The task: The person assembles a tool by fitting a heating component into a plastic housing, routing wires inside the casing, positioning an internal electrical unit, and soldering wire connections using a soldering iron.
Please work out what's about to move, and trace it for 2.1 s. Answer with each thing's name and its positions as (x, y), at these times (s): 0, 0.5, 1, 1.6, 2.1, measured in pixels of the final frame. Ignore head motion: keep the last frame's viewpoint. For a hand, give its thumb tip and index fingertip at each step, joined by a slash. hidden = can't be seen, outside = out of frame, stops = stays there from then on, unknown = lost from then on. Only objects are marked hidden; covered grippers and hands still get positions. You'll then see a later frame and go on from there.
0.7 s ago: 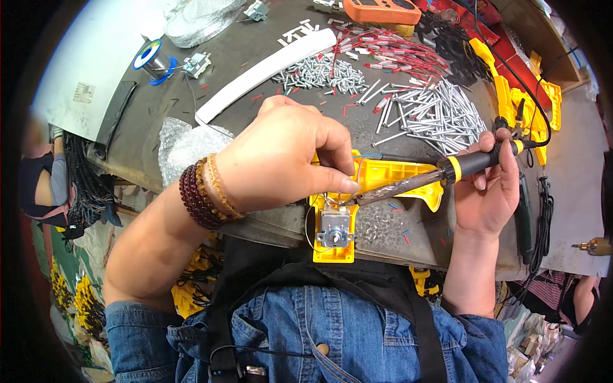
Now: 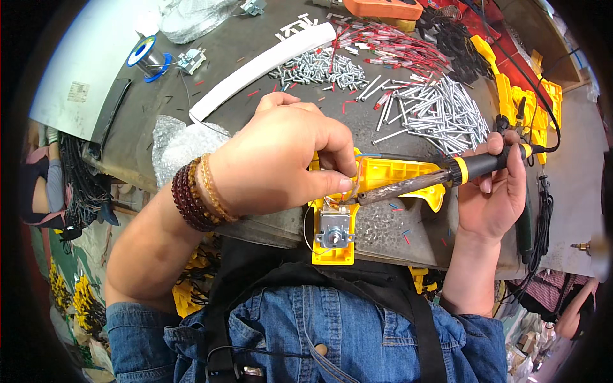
black and yellow soldering iron: (462, 170) (466, 178) (511, 26) (462, 12) (462, 12)
right hand: (519, 152)/(510, 134) (530, 164)/(524, 142) (539, 39)/(536, 33) (480, 134)/(480, 113) (377, 215)/(368, 200)

